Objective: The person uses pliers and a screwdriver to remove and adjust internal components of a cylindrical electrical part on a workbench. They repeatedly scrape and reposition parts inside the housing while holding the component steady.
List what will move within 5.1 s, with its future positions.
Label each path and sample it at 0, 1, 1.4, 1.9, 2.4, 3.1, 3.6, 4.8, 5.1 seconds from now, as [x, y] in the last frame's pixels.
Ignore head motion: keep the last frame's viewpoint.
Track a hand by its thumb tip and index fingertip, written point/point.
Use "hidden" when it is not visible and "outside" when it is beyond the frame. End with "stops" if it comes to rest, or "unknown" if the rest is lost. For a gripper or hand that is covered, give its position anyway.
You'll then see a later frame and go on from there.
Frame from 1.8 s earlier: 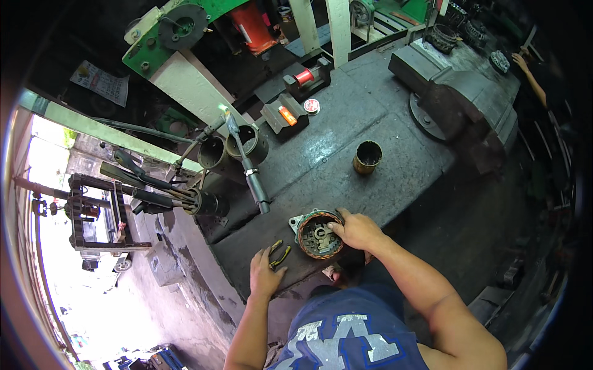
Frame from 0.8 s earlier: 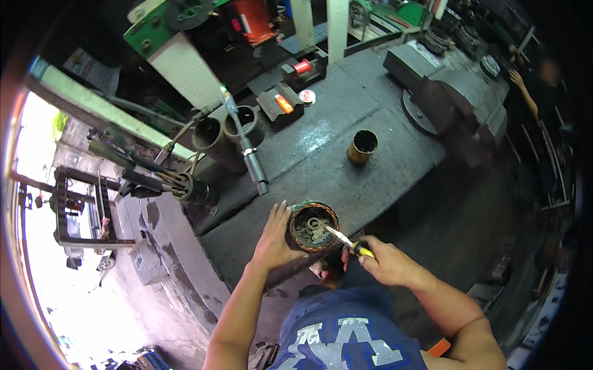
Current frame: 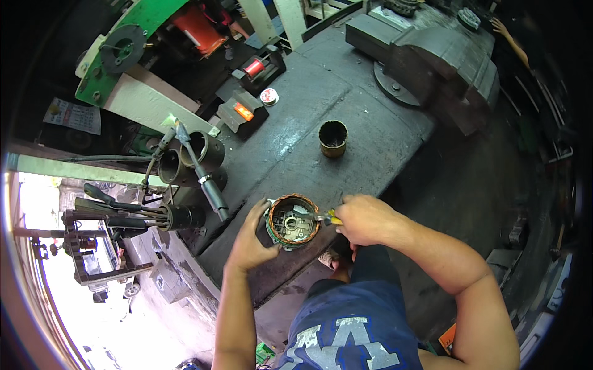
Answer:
round alternator housing with copper windings: [293, 220] [287, 220] [287, 218] [283, 215] [283, 211] [282, 213] [283, 217] stops
yellow-handled needle-nose pliers: [329, 218] [319, 210] [306, 205] [303, 202] [299, 208] [307, 209] [362, 122] stops
left hand: [281, 246]/[266, 202] [287, 251]/[266, 195] [285, 249]/[267, 192] [284, 246]/[263, 191] [286, 242]/[263, 188] [284, 243]/[260, 190] [287, 247]/[263, 194] [291, 248]/[268, 193] [292, 249]/[269, 195]
right hand: [340, 231]/[345, 224] [327, 219]/[343, 214] [316, 211]/[334, 210] [315, 207]/[331, 206] [319, 226]/[324, 222] [324, 222]/[333, 220] [369, 141]/[369, 118] [317, 227]/[306, 220] [315, 228]/[302, 220]

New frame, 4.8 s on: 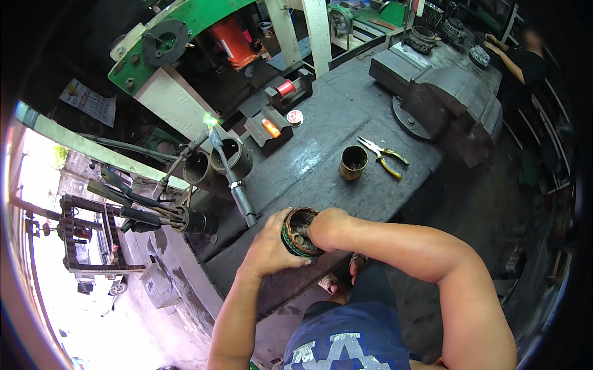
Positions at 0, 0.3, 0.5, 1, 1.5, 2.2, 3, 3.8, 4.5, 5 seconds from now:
round alternator housing with copper windings: [301, 232] [301, 234] [300, 236] [304, 250] [310, 243] [311, 246] [314, 250] [318, 245] [316, 249] [315, 252]
soldering iron with dark handle: [232, 178] [232, 178] [232, 178] [232, 178] [231, 174] [382, 143] [395, 204] [379, 223] [380, 223] [337, 245]
left hand: [305, 261]/[288, 208] [306, 263]/[288, 209] [303, 265]/[283, 213] [328, 268]/[278, 249] [323, 274]/[282, 249] [327, 270]/[282, 242] [332, 267]/[285, 249] [335, 264]/[288, 243] [334, 266]/[288, 247] [333, 268]/[285, 252]
right hand: [330, 245]/[319, 238] [328, 245]/[315, 238] [334, 233]/[314, 216] [311, 252]/[314, 215] [237, 179]/[244, 192] [406, 135]/[411, 134] [418, 206]/[419, 189] [400, 222]/[400, 210] [407, 222]/[407, 205] [363, 239]/[360, 223]

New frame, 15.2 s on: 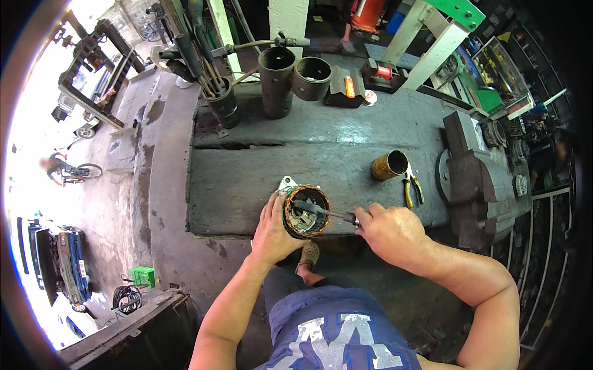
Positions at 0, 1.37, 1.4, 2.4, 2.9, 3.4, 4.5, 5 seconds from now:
round alternator housing with copper windings: [306, 211] [303, 214] [304, 214] [287, 217] [282, 217] stops
yellow-handled needle-nose pliers: [410, 180] [410, 180] [410, 180] [410, 180] [410, 180] [410, 180] [214, 220] [242, 209]
soldering iron with dark handle: [338, 215] [345, 212] [345, 212] [327, 214] [304, 210] hidden [318, 206] [318, 207]
left hand: [310, 235]/[283, 192] [310, 235]/[282, 193] [310, 234]/[282, 193] [303, 238]/[271, 196] [300, 261]/[286, 246] [416, 208]/[425, 193] [205, 239]/[241, 200] [244, 222]/[269, 192]
right hand: [361, 234]/[367, 220] [364, 227]/[372, 215] [363, 227]/[372, 215] [351, 225]/[353, 218] [335, 219]/[337, 217] [311, 229]/[310, 222] [338, 221]/[353, 209] [353, 216]/[355, 216]

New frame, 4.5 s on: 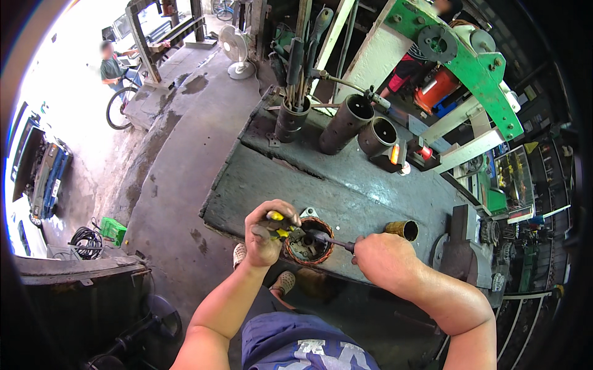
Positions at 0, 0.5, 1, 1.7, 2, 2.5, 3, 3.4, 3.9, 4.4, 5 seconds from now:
yellow-handled needle-nose pliers: [283, 225] [298, 223] [304, 223] [301, 223] [305, 223] [303, 225] [305, 228] [306, 228] [303, 226] [302, 224] [301, 222]
soldering iron with dark handle: [343, 244] [343, 245] [342, 244] [385, 265] [392, 251] [438, 242] [432, 248] [420, 240] [443, 258] [416, 204] [378, 151]
left hand: [253, 237]/[289, 214] [286, 234]/[306, 216] [293, 231]/[310, 216] [292, 231]/[309, 216] [294, 230]/[310, 217] [291, 229]/[307, 216] [292, 230]/[306, 217] [294, 230]/[307, 218] [290, 229]/[304, 218] [288, 226]/[303, 214] [291, 223]/[306, 212]
right hand: [356, 262]/[370, 256] [370, 262]/[370, 262] [357, 263]/[368, 256] [403, 289]/[413, 275] [406, 275]/[408, 273] [443, 269]/[429, 263] [436, 257]/[447, 259] [425, 243]/[436, 254] [450, 275]/[447, 275] [421, 221]/[411, 225] [377, 179]/[387, 171]

